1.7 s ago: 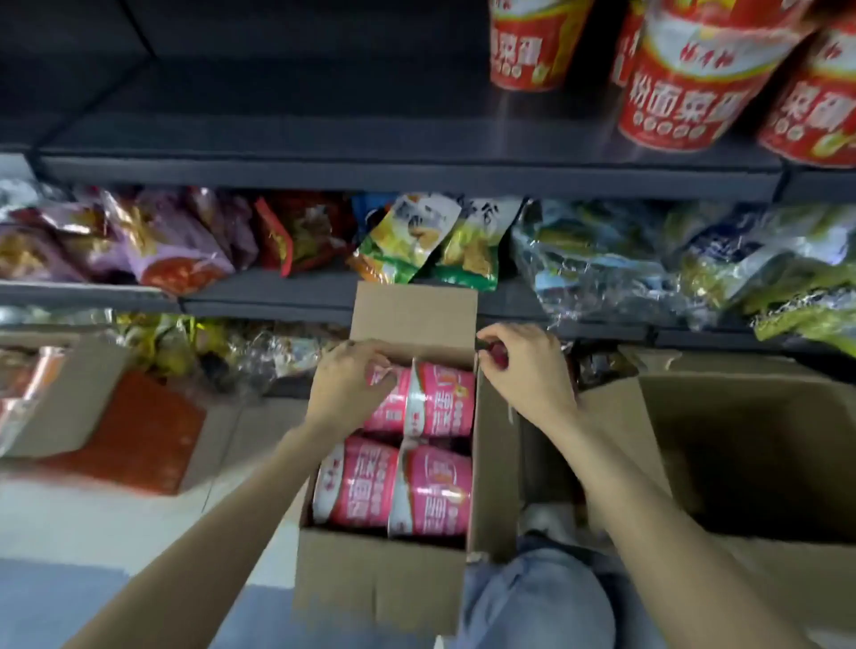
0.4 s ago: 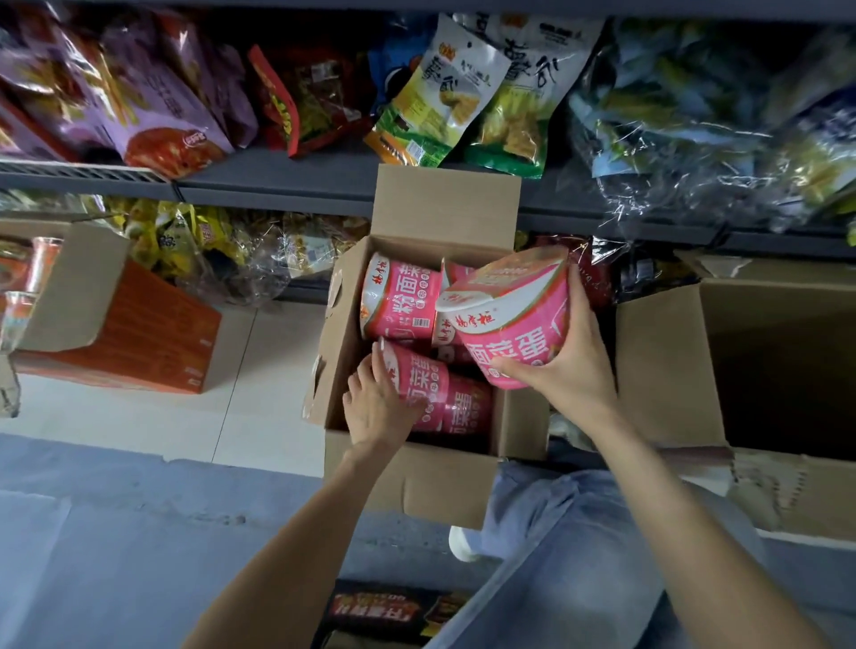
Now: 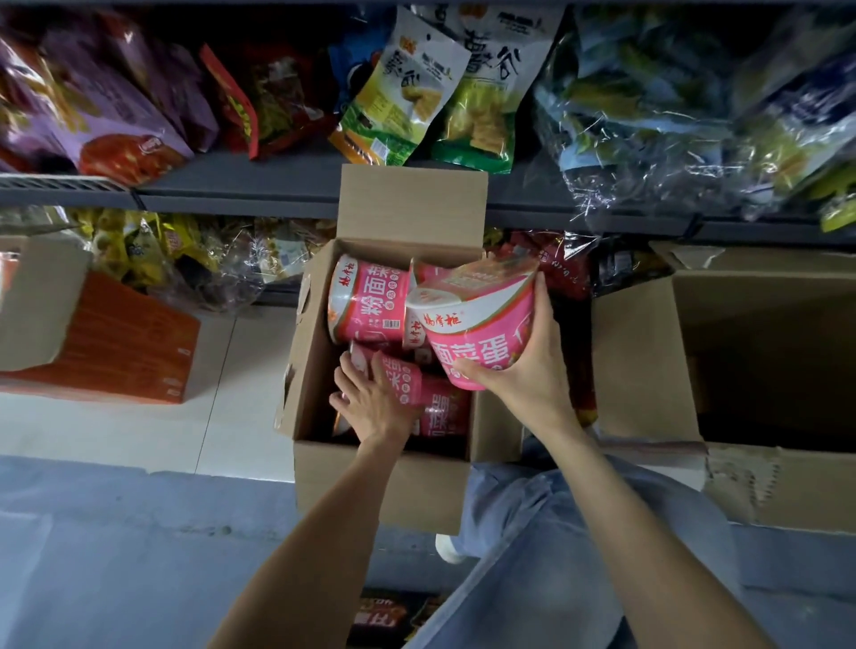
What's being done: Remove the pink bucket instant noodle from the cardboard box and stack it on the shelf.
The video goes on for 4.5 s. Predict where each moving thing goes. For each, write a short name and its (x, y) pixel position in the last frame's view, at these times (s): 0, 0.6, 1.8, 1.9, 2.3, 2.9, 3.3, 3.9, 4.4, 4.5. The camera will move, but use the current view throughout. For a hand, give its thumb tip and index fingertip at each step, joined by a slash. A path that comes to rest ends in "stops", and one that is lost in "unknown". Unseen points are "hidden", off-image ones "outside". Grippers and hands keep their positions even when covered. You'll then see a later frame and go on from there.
pink instant noodle bucket: (477, 325) (579, 156) outside outside outside stops
pink instant noodle bucket: (388, 385) (347, 246) outside outside outside stops
pink instant noodle bucket: (428, 281) (428, 281) (428, 281) (428, 281) (428, 281) (433, 304) (423, 295) (491, 266) (504, 253) (505, 248)
pink instant noodle bucket: (368, 302) (368, 302) (368, 302) (368, 302) (368, 302) (368, 302) (368, 302) (390, 315) (392, 302) (392, 294)
left hand: (424, 398)/(372, 349) (391, 340)/(332, 216) outside outside outside (310, 359)/(314, 332) (310, 356)/(309, 331) (408, 317)/(381, 360) (408, 291)/(366, 336) (411, 299)/(354, 314)
right hand: (452, 362)/(538, 271) (516, 231)/(719, 56) outside outside outside (433, 353)/(420, 261) (426, 349)/(415, 237) (470, 320)/(545, 215) (482, 297)/(556, 204) (479, 293)/(565, 193)

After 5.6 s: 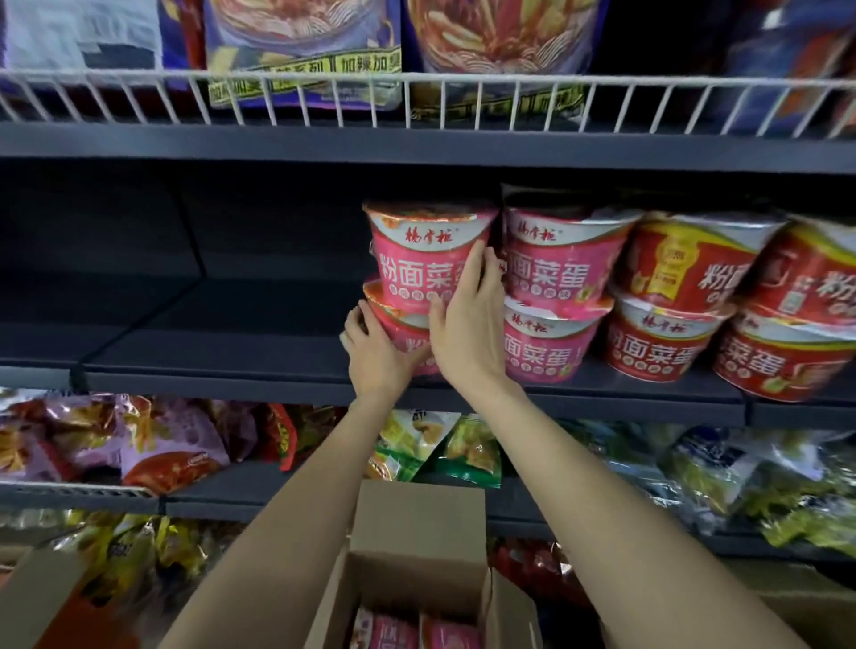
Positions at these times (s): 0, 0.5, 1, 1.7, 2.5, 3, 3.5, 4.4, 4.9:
open cardboard box of pink noodles: (419, 589) (419, 589) (419, 589) outside outside outside outside outside outside
pink instant noodle bucket: (428, 254) (448, 230) (445, 220) stops
pink instant noodle bucket: (405, 328) (436, 289) (439, 287) hidden hidden (432, 277) stops
pink instant noodle bucket: (451, 634) (451, 634) (451, 634) outside (443, 647) (419, 579) (435, 331) hidden hidden
pink instant noodle bucket: (384, 632) (384, 632) (384, 632) (384, 632) (384, 632) (384, 632) (384, 632) outside outside
left hand: (434, 335)/(364, 298) (420, 328)/(421, 297) (334, 491)/(333, 452) outside outside (354, 627)/(335, 602) (415, 381)/(411, 340) outside/(325, 621) (330, 648)/(323, 622)
right hand: (435, 293)/(481, 236) (438, 320)/(446, 288) (413, 328)/(423, 297) outside/(400, 638) outside/(411, 603) outside/(467, 500) (419, 350)/(482, 309) outside/(390, 599) outside/(374, 609)

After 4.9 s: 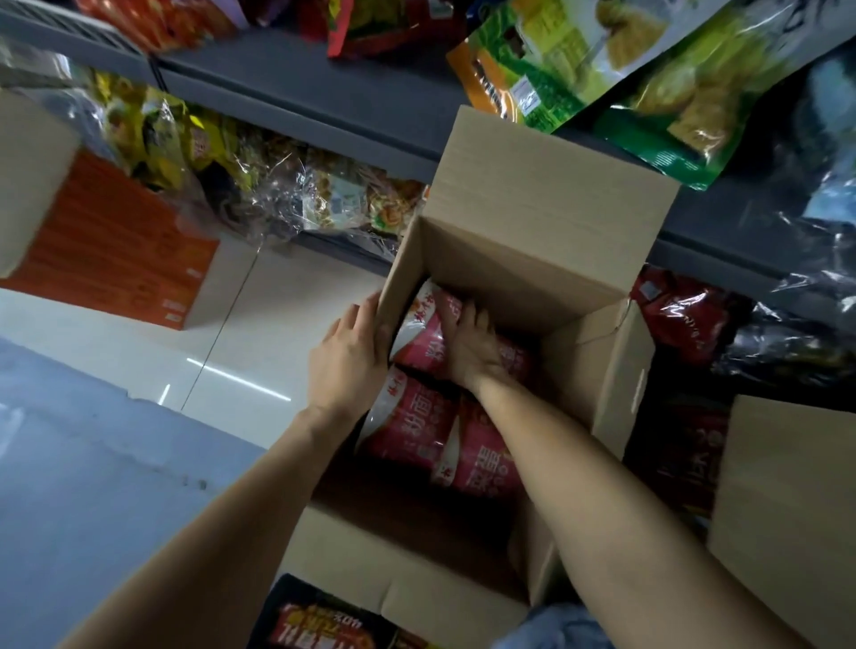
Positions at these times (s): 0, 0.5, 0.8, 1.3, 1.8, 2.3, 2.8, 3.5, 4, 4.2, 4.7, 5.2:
open cardboard box of pink noodles: (475, 381) (469, 503) hidden hidden hidden (494, 452) (402, 408) (372, 356) (372, 344) (363, 353) (357, 363) (254, 431)
pink instant noodle bucket: (435, 332) (532, 350) hidden hidden hidden hidden hidden hidden hidden hidden hidden hidden
pink instant noodle bucket: (405, 419) (405, 419) (405, 419) (405, 419) (405, 419) (405, 419) (405, 419) (328, 393) (328, 376) (327, 351) (349, 376) (295, 382)
left hand: (383, 322)/(378, 291) (403, 320)/(396, 303) unknown
right hand: (437, 361)/(442, 290) (507, 432)/(626, 266) unknown

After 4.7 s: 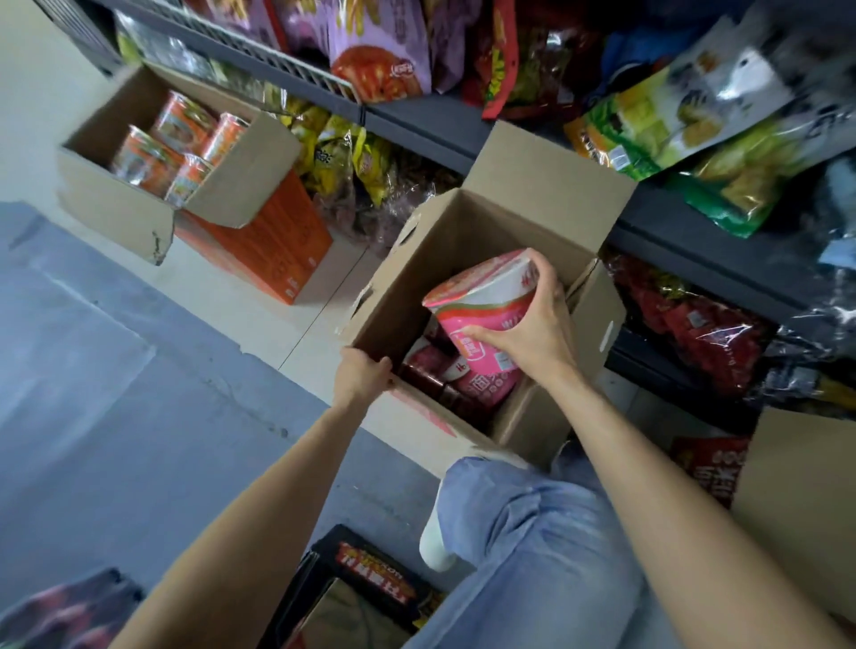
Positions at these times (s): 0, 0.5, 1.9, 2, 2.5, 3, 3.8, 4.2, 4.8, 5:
open cardboard box of pink noodles: (479, 314) (429, 329) (476, 103) (476, 103) (422, 311) (433, 327) stops
pink instant noodle bucket: (487, 310) (490, 291) outside stops
pink instant noodle bucket: (487, 381) (487, 381) (487, 381) (487, 381) (487, 381) (425, 361) (399, 323) (425, 223) outside outside
left hand: (383, 363)/(361, 367) (334, 308)/(320, 286) outside outside (341, 275)/(340, 261) (312, 313)/(316, 310) (313, 314)/(314, 307) (396, 326)/(365, 243) outside outside
right hand: (464, 330)/(529, 251) (463, 304)/(558, 219) outside outside (412, 295)/(423, 271) (412, 331)/(422, 305) (378, 334)/(417, 264) (388, 234)/(522, 142) outside outside

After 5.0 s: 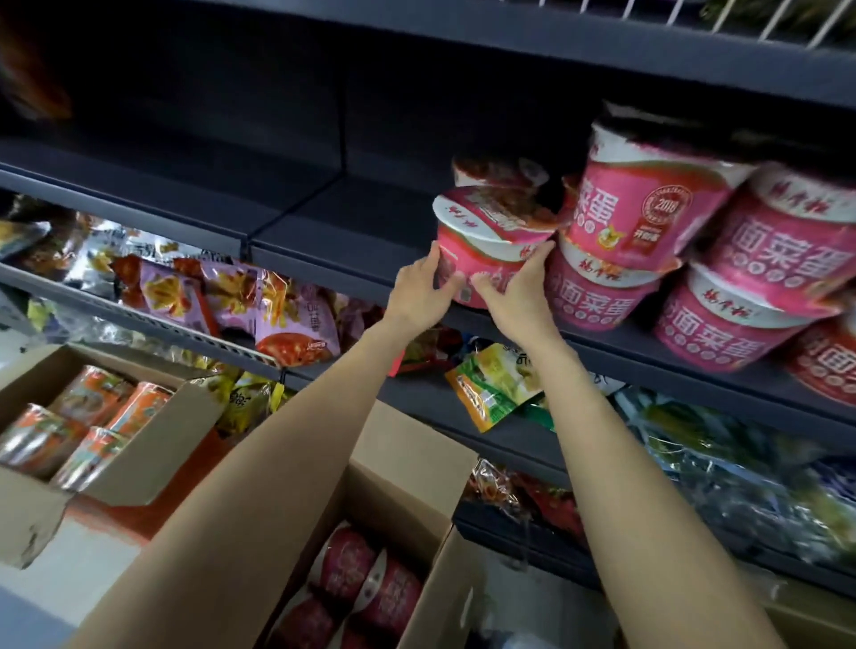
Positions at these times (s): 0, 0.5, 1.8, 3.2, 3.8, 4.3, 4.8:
open cardboard box of pink noodles: (374, 555) (374, 555) (332, 578) (386, 481) stops
pink instant noodle bucket: (342, 562) (342, 562) (334, 571) (349, 361) (393, 164) (504, 164) (515, 118)
left hand: (461, 272)/(435, 240) (278, 490)/(269, 474) (195, 582)/(190, 589) (325, 409)/(316, 353) (386, 215)/(323, 157) (467, 218)/(443, 179) (444, 191)/(437, 189)
right hand: (474, 272)/(548, 239) (410, 473)/(404, 449) (321, 587)/(335, 548) (329, 416)/(418, 317) (393, 207)/(468, 155) (485, 227)/(501, 179) (489, 160)/(498, 157)

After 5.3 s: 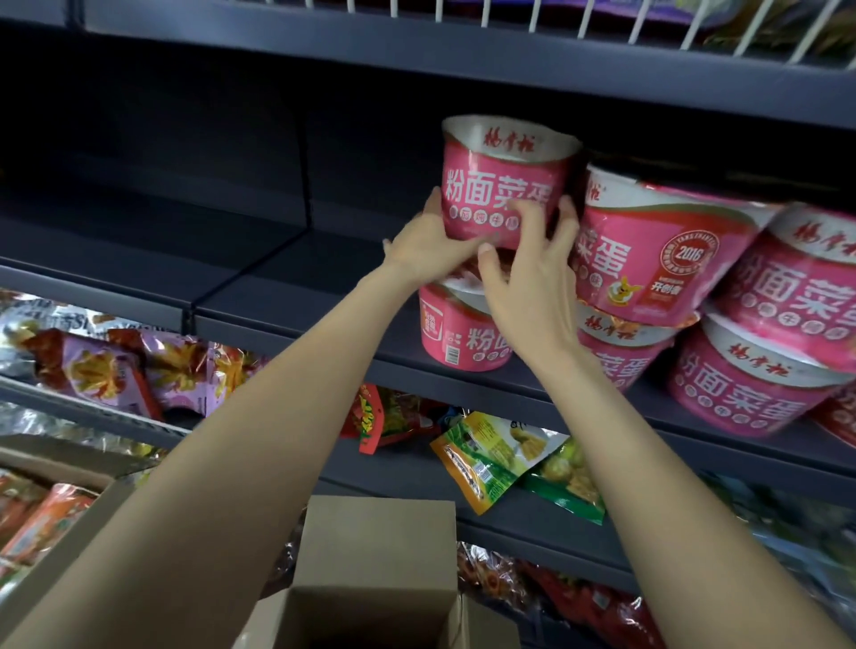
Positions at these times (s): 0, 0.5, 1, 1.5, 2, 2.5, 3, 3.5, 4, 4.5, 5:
open cardboard box of pink noodles: (374, 602) (374, 602) (374, 602) (374, 602) outside outside outside outside outside outside outside
pink instant noodle bucket: outside outside outside outside outside outside outside (374, 639) (473, 211) (498, 247) hidden
left hand: (505, 237)/(452, 192) (484, 210)/(456, 181) (447, 274)/(442, 246) outside outside outside outside outside/(296, 585) (530, 256)/(375, 177) (299, 465)/(309, 453) outside
right hand: (489, 239)/(511, 201) (486, 209)/(489, 175) (483, 229)/(474, 225) outside/(328, 645) outside outside outside outside/(470, 547) (522, 235)/(547, 202) (465, 490)/(452, 454) outside

